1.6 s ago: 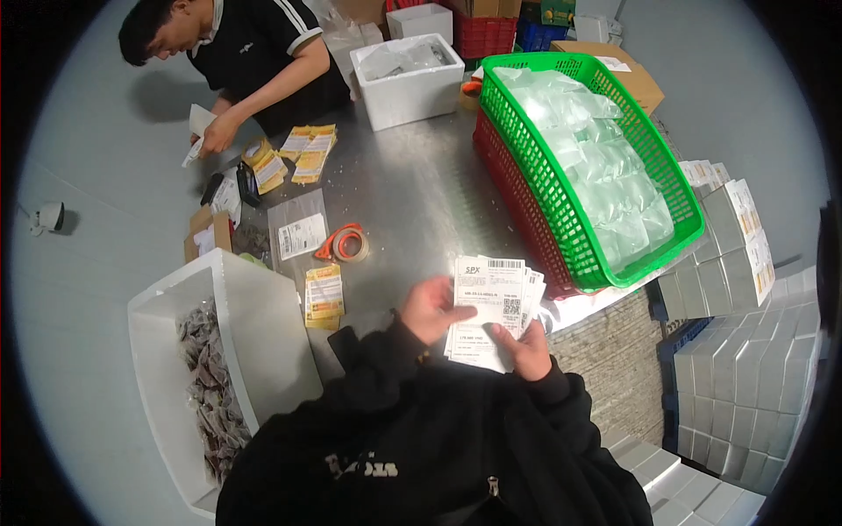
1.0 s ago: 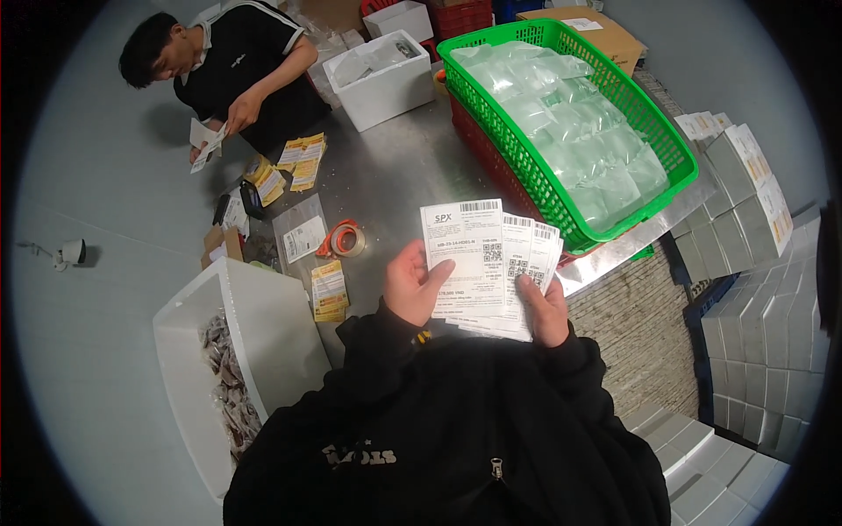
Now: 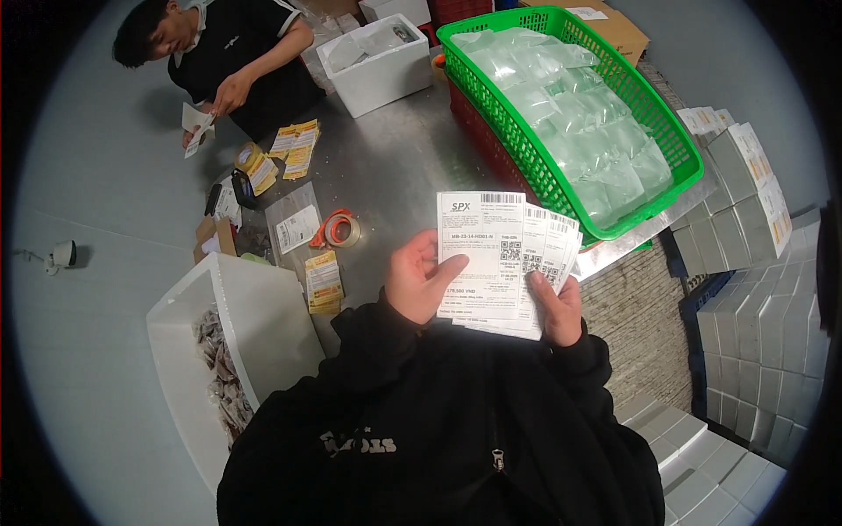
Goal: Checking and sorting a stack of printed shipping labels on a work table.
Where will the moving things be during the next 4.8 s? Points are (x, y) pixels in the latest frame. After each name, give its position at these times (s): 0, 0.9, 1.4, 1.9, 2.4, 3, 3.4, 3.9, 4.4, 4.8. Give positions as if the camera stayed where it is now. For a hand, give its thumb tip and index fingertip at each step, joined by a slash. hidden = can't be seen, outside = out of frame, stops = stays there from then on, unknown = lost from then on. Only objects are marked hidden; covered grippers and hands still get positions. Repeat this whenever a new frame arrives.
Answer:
stack of printed shipping labels: (500, 263) (503, 267) (505, 270) (512, 276) (520, 279) (518, 282) (518, 283) (529, 282) (518, 278) (518, 280)
left hand: (465, 260)/(461, 241) (468, 262)/(463, 243) (436, 238)/(407, 195) (420, 238)/(422, 223) (430, 243)/(425, 233) (484, 293)/(474, 269) (482, 293)/(474, 280) (389, 220)/(379, 202) (484, 281)/(479, 259) (488, 288)/(481, 267)
right hand: (535, 279)/(526, 259) (538, 278)/(525, 264) (539, 283)/(527, 265) (541, 287)/(530, 269) (544, 293)/(534, 272) (542, 295)/(529, 277) (540, 300)/(529, 278) (543, 300)/(535, 280) (534, 302)/(529, 281) (529, 304)/(527, 283)

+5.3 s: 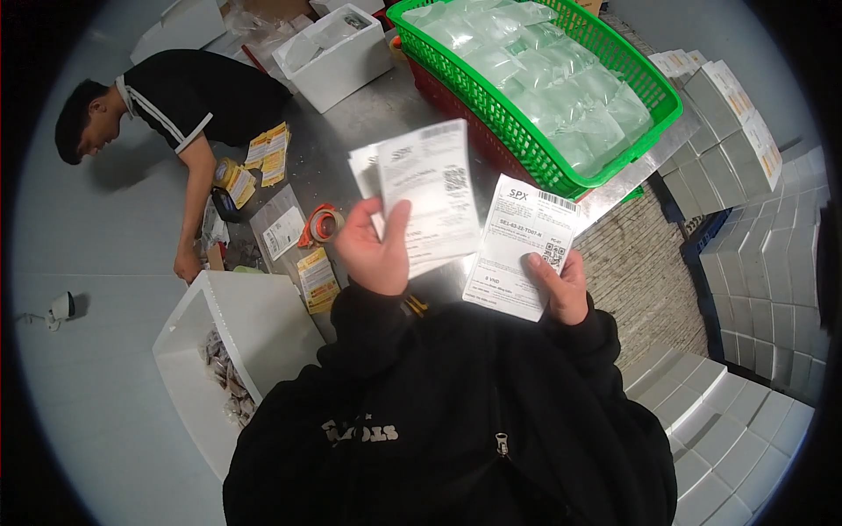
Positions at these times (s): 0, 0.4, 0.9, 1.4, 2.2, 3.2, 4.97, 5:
stack of printed shipping labels: (521, 247) (505, 246) (497, 221) (543, 254) (590, 275) (493, 228) (459, 214) (470, 219)
crumpled white paper sheet: hidden hidden (379, 181) (379, 181) (444, 158) (169, 243) (154, 197) (154, 197)
left hand: (406, 207)/(395, 200) (384, 207)/(362, 201) (456, 227)/(441, 211) (520, 265)/(495, 225) (436, 184)/(431, 185) (161, 273)/(162, 265) (152, 246)/(150, 245) (141, 247)/(140, 242)
right hand: (533, 260)/(521, 245) (529, 256)/(523, 238) (558, 243)/(558, 223) (564, 261)/(563, 244) (606, 282)/(608, 270) (509, 221)/(505, 208) (474, 211)/(477, 203) (483, 216)/(485, 207)

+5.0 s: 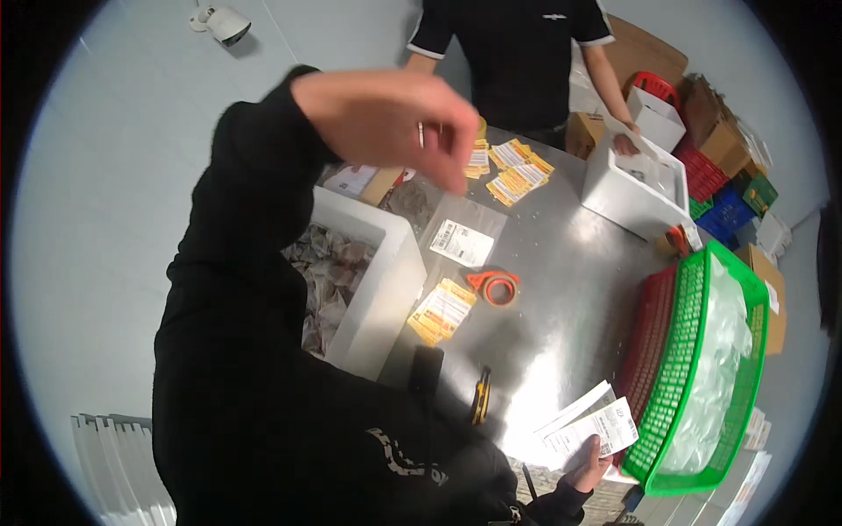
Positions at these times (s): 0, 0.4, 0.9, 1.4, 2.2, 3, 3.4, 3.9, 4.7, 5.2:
stack of printed shipping labels: (587, 429) (590, 470) (596, 506) (599, 495) (610, 444) (578, 506) (578, 506) (582, 486) (585, 506) (585, 502)
left hand: (458, 191)/(450, 170) (581, 440)/(598, 417) (594, 492)/(598, 483) (605, 494)/(612, 482) (608, 429)/(619, 415) (564, 502)/(579, 494) (562, 499)/(574, 490) (571, 485)/(587, 471) (575, 499)/(592, 485) (571, 497)/(591, 484)
right hand: (596, 440)/(600, 432) (599, 486)/(611, 471) (598, 524)/(606, 512) (603, 521)/(613, 511) (592, 520)/(603, 505) (575, 516)/(578, 511) (573, 520)/(578, 511) outside/(575, 512) (577, 524)/(581, 513) (579, 515)/(603, 501)

